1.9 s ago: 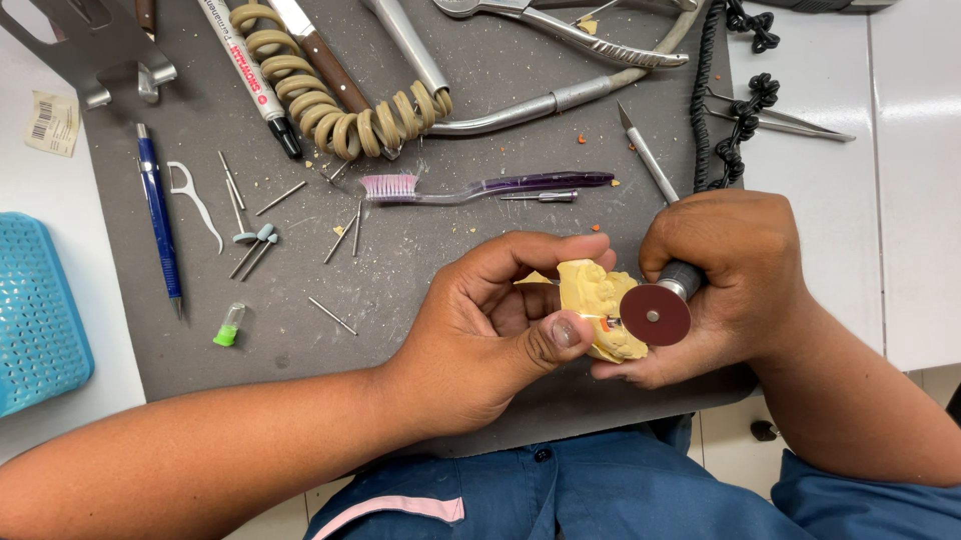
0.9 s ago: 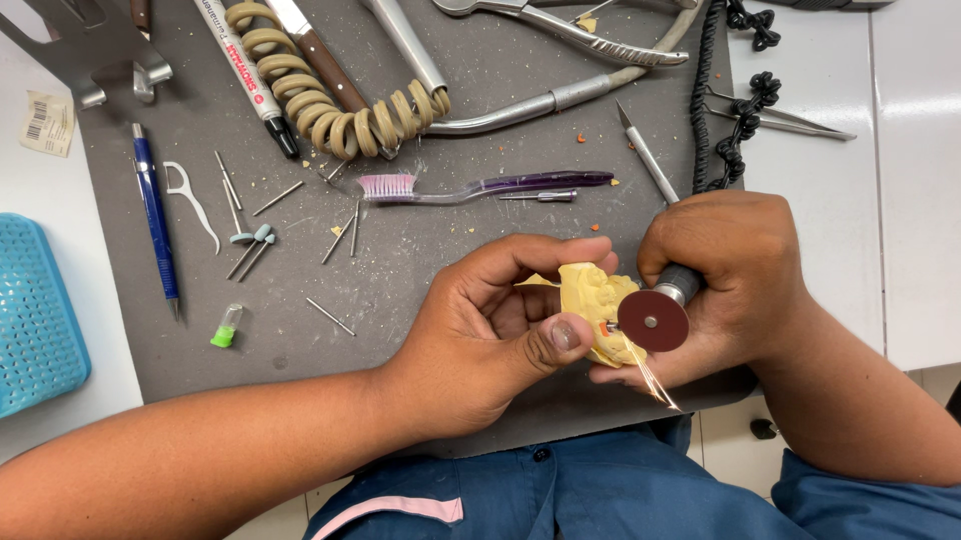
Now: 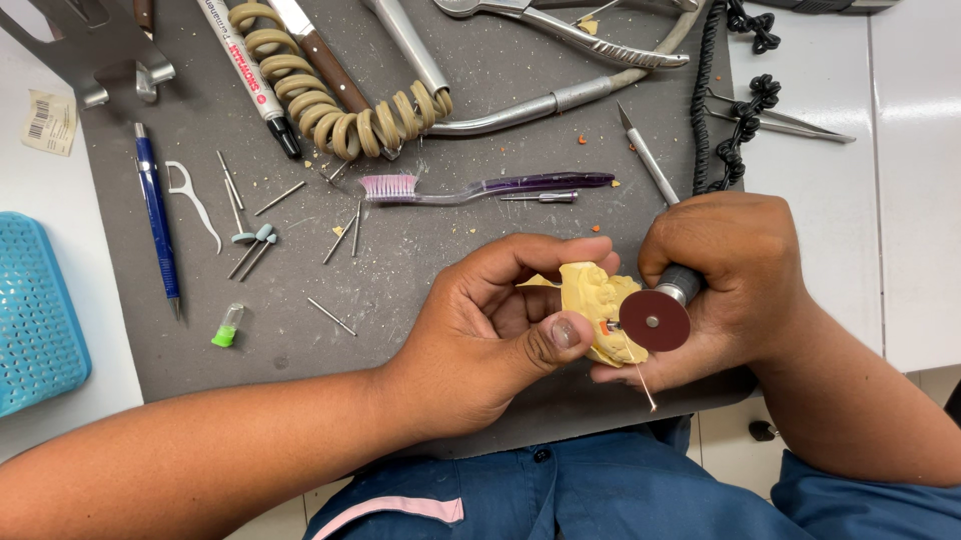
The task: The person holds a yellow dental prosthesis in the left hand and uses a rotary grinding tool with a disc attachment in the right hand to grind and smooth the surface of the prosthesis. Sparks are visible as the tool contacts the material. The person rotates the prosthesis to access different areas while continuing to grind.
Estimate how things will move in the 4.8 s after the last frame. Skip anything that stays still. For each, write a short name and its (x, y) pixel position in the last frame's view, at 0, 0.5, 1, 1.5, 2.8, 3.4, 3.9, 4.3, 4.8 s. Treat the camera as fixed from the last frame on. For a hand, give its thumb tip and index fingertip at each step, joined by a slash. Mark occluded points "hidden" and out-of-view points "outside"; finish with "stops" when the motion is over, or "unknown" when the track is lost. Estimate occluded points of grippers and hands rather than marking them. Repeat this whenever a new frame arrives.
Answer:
yellow dental model: (602, 312) (602, 312) (603, 313) (602, 313) (616, 300) (616, 300) (620, 298) stops
rotary grinding tool with red disc: (677, 287) (680, 286) (680, 287) (680, 286) (691, 280) (688, 280) (695, 275) stops
left hand: (573, 323)/(597, 253) (575, 323)/(599, 253) (578, 325)/(602, 254) (574, 326)/(602, 254) (592, 311)/(621, 241) (593, 308)/(621, 243) (600, 308)/(628, 239) stops
right hand: (597, 365)/(667, 286) (598, 370)/(669, 288) (596, 372)/(667, 288) (598, 372)/(667, 286) (605, 346)/(682, 282) (599, 344)/(674, 281) (614, 341)/(684, 280) (614, 346)/(684, 279) (611, 338)/(686, 277)

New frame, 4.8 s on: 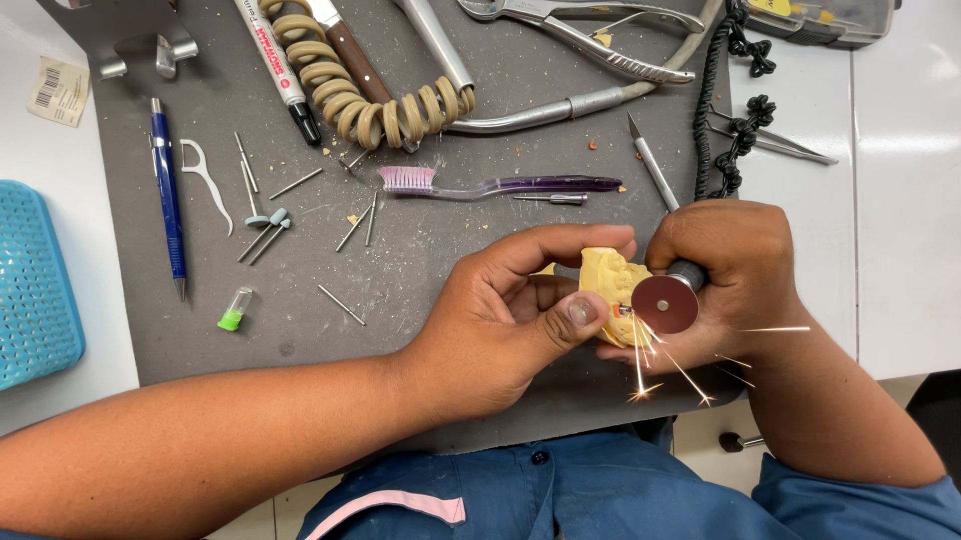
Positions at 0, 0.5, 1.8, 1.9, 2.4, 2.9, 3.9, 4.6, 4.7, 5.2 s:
yellow dental model: (614, 294) (614, 293) (611, 243) (619, 239) (712, 400) (707, 451) (691, 401) (581, 185) (580, 207) (598, 241)
rotary grinding tool with red disc: (686, 276) (685, 276) (746, 185) (758, 172) (749, 188) (704, 201) (697, 204) (781, 99) (770, 94) (708, 208)
left hand: (594, 305)/(621, 238) (593, 300)/(620, 239) (605, 289)/(563, 221) (622, 287)/(573, 216) (734, 464)/(654, 409) (736, 535)/(650, 461) (699, 474)/(628, 392) (557, 199)/(559, 107) (560, 215)/(568, 134) (575, 260)/(575, 174)
right hand: (597, 340)/(673, 280) (600, 339)/(670, 279) (686, 215)/(715, 218) (701, 197)/(718, 198) (697, 191)/(715, 197) (655, 208)/(687, 207) (661, 214)/(687, 209) (745, 119)/(739, 125) (735, 118)/(733, 124) (622, 289)/(680, 200)

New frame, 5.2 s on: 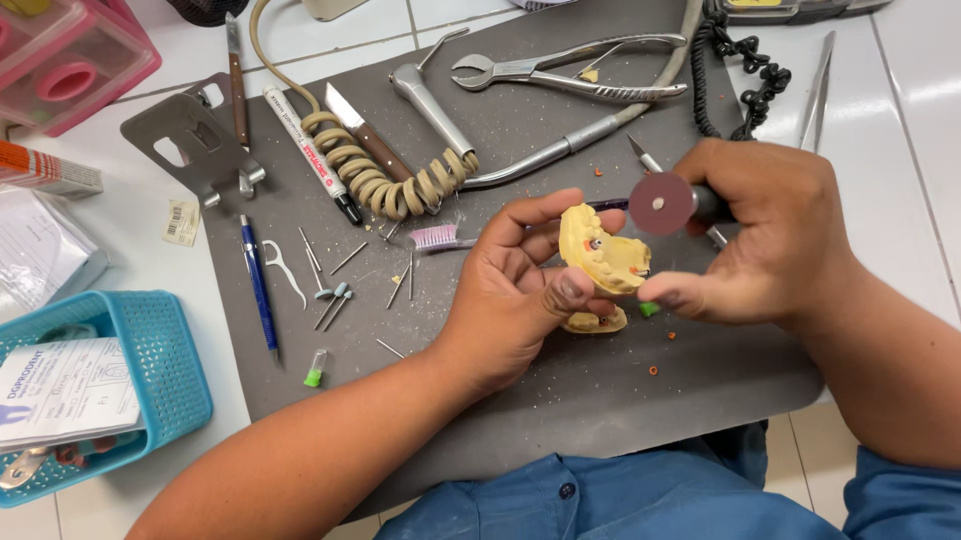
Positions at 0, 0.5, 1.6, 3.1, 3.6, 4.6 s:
yellow dental model: (602, 253) (600, 274) (609, 291) (618, 291) stops
rotary grinding tool with red disc: (703, 204) (685, 245) (694, 263) (696, 268) (699, 264) (699, 257)
left hand: (578, 276)/(575, 197) (572, 294)/(574, 217) (593, 326)/(586, 244) (603, 330)/(594, 254) (608, 327)/(602, 243) (605, 324)/(598, 241)
right hand: (632, 294)/(679, 201) (611, 341)/(681, 248) (622, 360)/(694, 263) (629, 361)/(697, 269) (632, 354)/(699, 266) (626, 346)/(694, 263)

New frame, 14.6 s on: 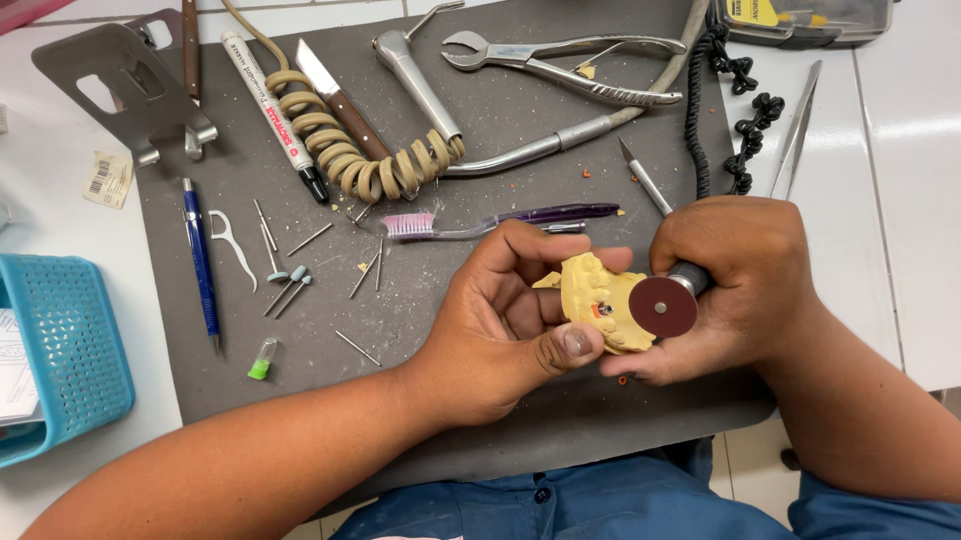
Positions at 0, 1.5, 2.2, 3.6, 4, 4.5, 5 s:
yellow dental model: (604, 301) (580, 287) (579, 288) (604, 322) (616, 331) (619, 339) (619, 341)
left hand: (585, 329)/(579, 254) (582, 358)/(529, 323) (595, 364)/(551, 333) (570, 329)/(559, 297) (583, 351)/(571, 315) (584, 353)/(581, 314) (586, 353)/(587, 306)
right hand: (606, 363)/(681, 282) (605, 331)/(681, 281) (603, 316)/(683, 282) (620, 378)/(688, 294) (637, 389)/(689, 295) (634, 392)/(690, 299) (635, 399)/(688, 301)

